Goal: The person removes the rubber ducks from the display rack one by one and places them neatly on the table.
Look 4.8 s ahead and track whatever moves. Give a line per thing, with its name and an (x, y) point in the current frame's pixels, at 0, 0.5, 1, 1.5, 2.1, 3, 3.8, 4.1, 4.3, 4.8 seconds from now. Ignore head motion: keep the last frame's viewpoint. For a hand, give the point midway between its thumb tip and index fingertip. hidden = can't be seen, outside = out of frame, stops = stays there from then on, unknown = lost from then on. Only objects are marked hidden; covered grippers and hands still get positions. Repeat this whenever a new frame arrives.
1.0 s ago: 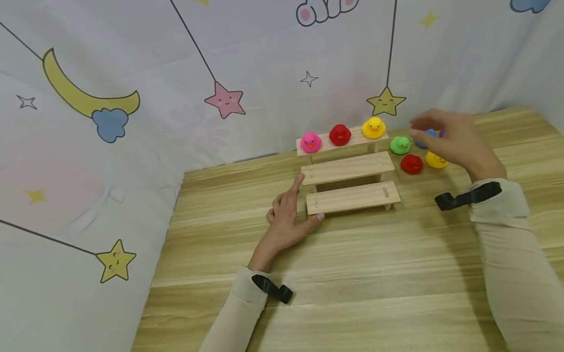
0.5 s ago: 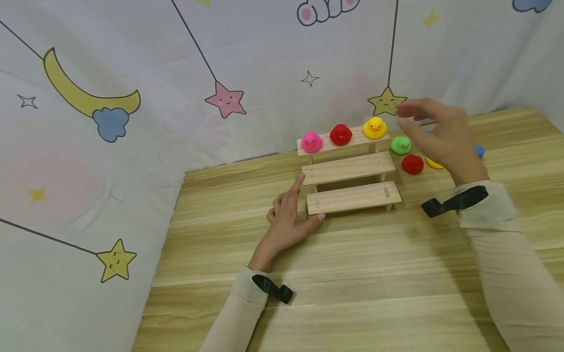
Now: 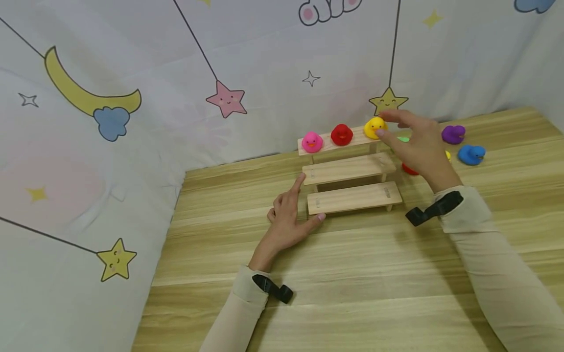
yellow rubber duck: (375, 128) (376, 127) (383, 130) (400, 141) (415, 150) (423, 169) (425, 190) stops
right hand: (371, 124) (370, 125) (378, 129) (394, 142) (411, 152) (417, 169) (422, 190) (418, 183) (412, 172) (385, 152)

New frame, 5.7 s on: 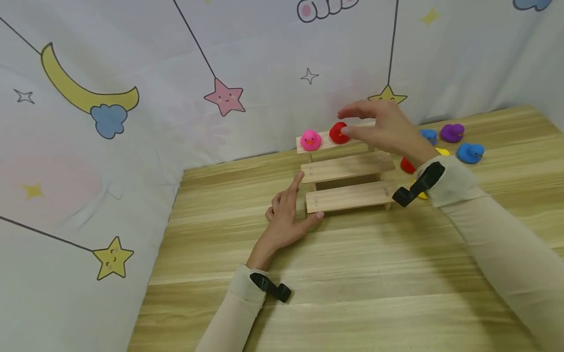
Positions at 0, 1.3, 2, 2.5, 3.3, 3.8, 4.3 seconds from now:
red rubber duck: (339, 133) (355, 133) (386, 140) (416, 152) (456, 181) stops
right hand: (335, 125) (349, 130) (380, 137) (410, 149) (447, 174) (442, 169) (393, 155)

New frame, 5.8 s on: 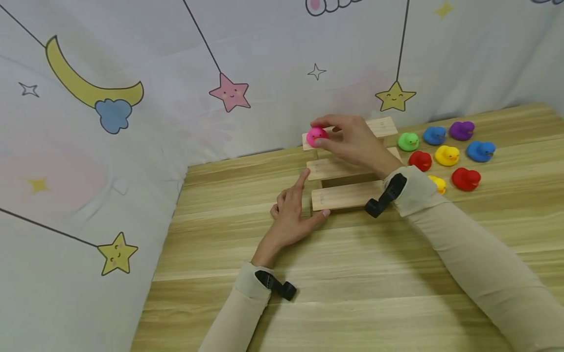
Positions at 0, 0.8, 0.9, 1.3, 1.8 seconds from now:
pink rubber duck: (316, 137) (350, 138) (356, 140) (382, 144) (425, 146)
right hand: (308, 137) (344, 136) (349, 137) (377, 139) (417, 140)

